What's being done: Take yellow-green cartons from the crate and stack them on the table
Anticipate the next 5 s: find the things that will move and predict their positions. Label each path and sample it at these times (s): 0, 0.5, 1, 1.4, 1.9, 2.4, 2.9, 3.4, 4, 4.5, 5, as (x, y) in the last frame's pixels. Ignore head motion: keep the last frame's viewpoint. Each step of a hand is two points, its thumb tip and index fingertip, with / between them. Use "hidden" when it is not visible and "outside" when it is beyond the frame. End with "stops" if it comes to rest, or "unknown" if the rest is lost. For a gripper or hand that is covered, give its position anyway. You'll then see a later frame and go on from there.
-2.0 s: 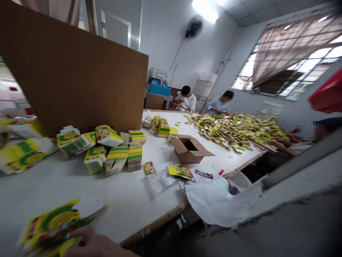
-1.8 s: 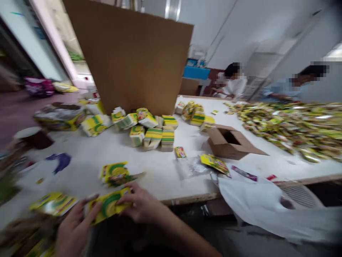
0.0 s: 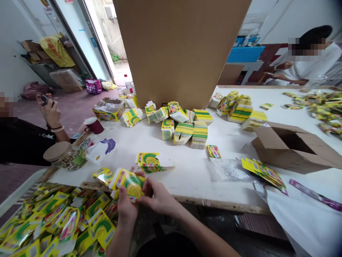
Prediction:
yellow-green carton: (128, 184) (143, 184) (149, 191) (152, 188) (150, 187) (155, 186) (71, 213) (77, 215) stops
yellow-green carton: (149, 158) (149, 158) (149, 158) (149, 158) (149, 158) (149, 158) (150, 157) (137, 191) (143, 192) (157, 196) (150, 190)
left hand: (120, 186)/(131, 176) (129, 181)/(131, 176) (158, 194)/(149, 177) (155, 195)/(152, 179) (151, 197)/(144, 180) (154, 193)/(148, 179) (89, 204)/(75, 200) (130, 184)/(133, 180) (149, 200)/(139, 173) (159, 200)/(153, 180) (156, 196)/(152, 178)
right hand: (138, 198)/(146, 189) (153, 183)/(153, 185) (158, 185)/(161, 167) (152, 191)/(147, 174) (159, 189)/(152, 185) (158, 183)/(158, 170) (156, 165)/(156, 160) (137, 216)/(145, 192) (155, 192)/(148, 189) (155, 187)/(150, 177) (153, 194)/(147, 177)

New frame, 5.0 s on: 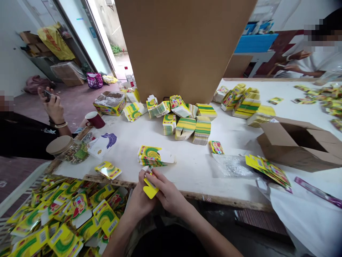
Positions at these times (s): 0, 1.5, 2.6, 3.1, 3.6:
yellow-green carton: (150, 152) (150, 152) hidden (146, 172) (150, 176)
left hand: (156, 191)/(152, 174) (101, 201)/(91, 196) unknown
right hand: (153, 190)/(147, 173) (157, 159)/(158, 156) unknown

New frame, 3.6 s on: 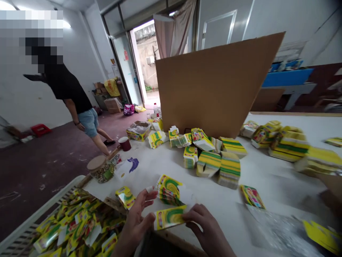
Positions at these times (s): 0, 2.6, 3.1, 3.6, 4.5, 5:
yellow-green carton: (170, 185) hidden hidden (181, 227) (94, 237) (94, 249)
yellow-green carton: hidden (168, 184) (168, 184) (168, 184) (170, 186) (157, 215)

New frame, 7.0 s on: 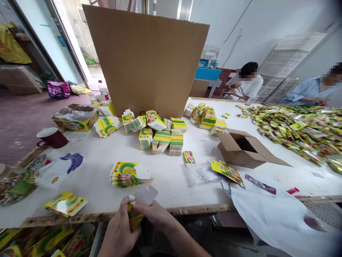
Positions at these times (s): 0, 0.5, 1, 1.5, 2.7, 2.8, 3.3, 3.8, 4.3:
yellow-green carton: (135, 213) (131, 206) (128, 203) (126, 208) (126, 200) (126, 201) (126, 202) (126, 199) (127, 197)
left hand: (134, 218)/(131, 199) (127, 214)/(124, 200) (129, 210)/(122, 196) (127, 216)/(121, 198) (118, 199)/(115, 193) (119, 199)/(115, 192) (119, 199)/(113, 190) (119, 197)/(112, 188) (121, 195)/(115, 188)
right hand: (135, 204)/(128, 201) (140, 201)/(139, 181) (134, 210)/(128, 198) (132, 215)/(126, 208) (135, 208)/(133, 196) (135, 210)/(131, 200) (135, 217)/(131, 205) (136, 211)/(131, 199) (137, 208)/(134, 195)

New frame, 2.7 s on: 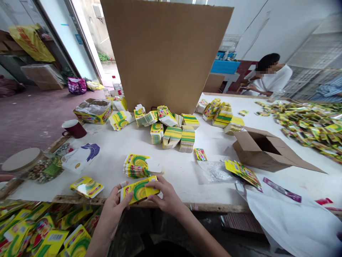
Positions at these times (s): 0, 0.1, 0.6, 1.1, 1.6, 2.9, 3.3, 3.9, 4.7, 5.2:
yellow-green carton: (139, 190) (139, 190) (138, 191) (139, 188) (140, 187) (61, 247) hidden hidden hidden hidden
yellow-green carton: (138, 161) (138, 161) (138, 161) (138, 161) (138, 161) (139, 162) (139, 160) (142, 173) (119, 187) (134, 194)
left hand: (132, 188)/(128, 182) (133, 188)/(129, 181) (133, 188)/(127, 180) (133, 186)/(127, 177) (135, 184)/(129, 177) (79, 233)/(65, 227) (93, 176)/(69, 177) (85, 212)/(73, 195) (107, 184)/(120, 178) (120, 195)/(117, 179)
right hand: (148, 198)/(145, 187) (147, 200)/(144, 190) (147, 206)/(144, 194) (148, 200)/(144, 189) (149, 198)/(147, 185) (146, 170)/(143, 163) (148, 171)/(148, 162) (151, 187)/(152, 176) (128, 215)/(134, 195) (148, 195)/(146, 193)

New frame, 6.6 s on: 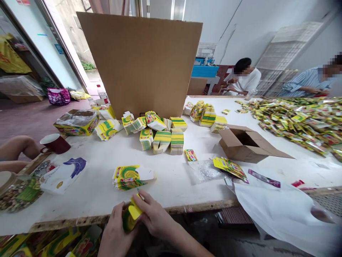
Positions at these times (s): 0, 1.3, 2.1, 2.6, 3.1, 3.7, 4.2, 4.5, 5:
yellow-green carton: (132, 213) outside hidden hidden hidden hidden hidden hidden hidden
yellow-green carton: (127, 172) (123, 176) (119, 183) (128, 183) (123, 187) (143, 172) (157, 171) (159, 164) (166, 161)
small stack of flat cartons: (129, 178) (129, 178) (129, 178) (129, 178) (129, 178) (129, 178) (134, 183) (135, 187) (133, 177)
white plastic crate of cartons: (52, 244) (52, 244) outside outside outside outside stops
left hand: (135, 218)/(127, 204) outside outside unknown
right hand: (137, 217)/(131, 197) (133, 181)/(132, 172) (127, 191)/(134, 175) (132, 193)/(138, 177) (130, 193)/(135, 178) (151, 182)/(155, 169) (165, 179)/(169, 170) (165, 173)/(170, 165) (172, 170)/(176, 163)

